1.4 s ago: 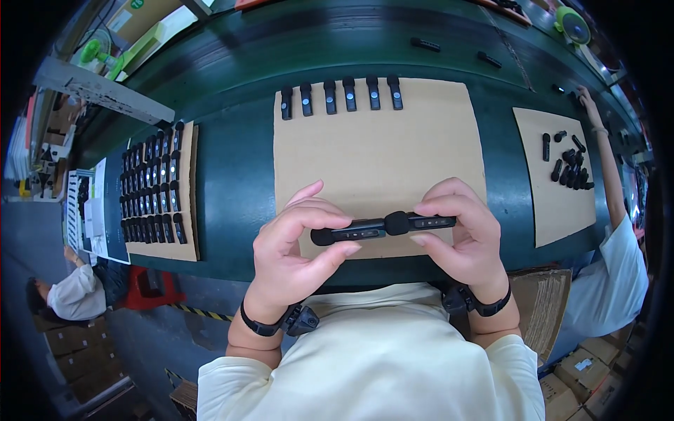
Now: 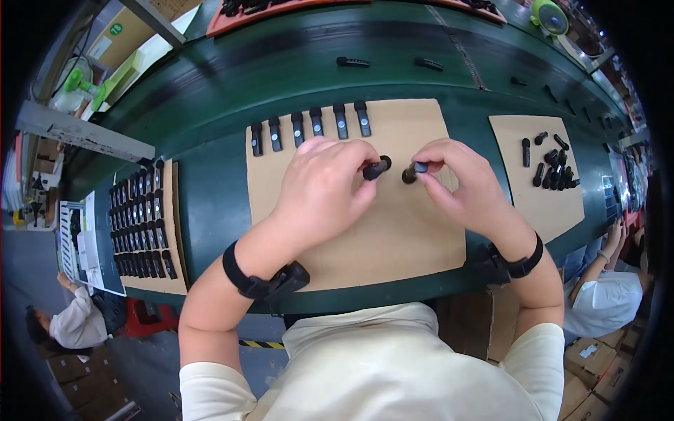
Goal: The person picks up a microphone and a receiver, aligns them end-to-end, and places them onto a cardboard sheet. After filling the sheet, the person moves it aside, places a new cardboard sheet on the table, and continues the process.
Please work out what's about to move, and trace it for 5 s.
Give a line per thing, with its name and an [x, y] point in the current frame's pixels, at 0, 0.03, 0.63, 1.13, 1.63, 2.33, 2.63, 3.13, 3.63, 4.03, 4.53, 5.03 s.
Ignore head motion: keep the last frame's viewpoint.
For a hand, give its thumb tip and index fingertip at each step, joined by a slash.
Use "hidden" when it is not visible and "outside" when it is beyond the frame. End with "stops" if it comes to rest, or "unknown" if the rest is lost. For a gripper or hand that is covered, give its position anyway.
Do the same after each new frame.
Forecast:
black clip-on microphone: [377, 167] [378, 162] [379, 173] [378, 177] [383, 114] stops
black clip-on microphone: [415, 172] [416, 164] [409, 168] [409, 169] [406, 114] [400, 112] [395, 114] stops
black clip-on microphone: [353, 62] [353, 62] [353, 62] [353, 62] [353, 62] [353, 62] [353, 62] [260, 80] [223, 113] [279, 245] [320, 267] [326, 262]
black clip-on microphone: [429, 64] [429, 64] [429, 64] [429, 64] [429, 64] [429, 64] [429, 64] [334, 51] [436, 138] [398, 227] [381, 258] [387, 251]
left hand: [363, 181]/[371, 162] [365, 178]/[373, 160] [376, 202]/[374, 187] [374, 197]/[382, 175] [384, 132]/[385, 95] [380, 129]/[379, 92] [289, 102]/[285, 82] [257, 87]/[256, 75] [234, 126]/[229, 114] [290, 253]/[277, 232] [325, 272]/[318, 257] [333, 271]/[327, 251]
right hand: [427, 180]/[421, 163] [427, 176]/[422, 159] [422, 195]/[419, 182] [423, 190]/[407, 158] [416, 134]/[405, 99] [412, 118]/[397, 85] [378, 82]/[366, 68] [368, 67]/[358, 62] [446, 161]/[442, 137] [403, 240]/[404, 218] [385, 262]/[383, 243] [391, 261]/[390, 244]

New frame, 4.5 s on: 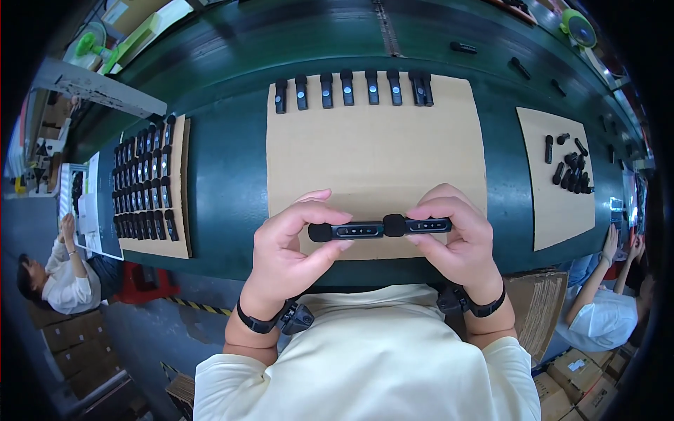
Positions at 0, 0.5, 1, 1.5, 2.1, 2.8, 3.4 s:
black clip-on microphone: [345, 232] [356, 225] [365, 224] [376, 219] [376, 183] [452, 167] [476, 112]
black clip-on microphone: [417, 225] [423, 219] [400, 216] [394, 219] [451, 98] [446, 87] [446, 87]
left hand: [345, 241]/[340, 222] [354, 240]/[352, 217] [355, 234]/[360, 216] [361, 231]/[366, 214] [342, 212]/[347, 191] [400, 194]/[425, 178] [433, 194]/[459, 180]
right hand: [410, 235]/[412, 214] [416, 235]/[419, 216] [413, 230]/[405, 206] [403, 227]/[394, 210] [459, 119]/[456, 108] [455, 119]/[451, 105] [463, 108]/[458, 99]

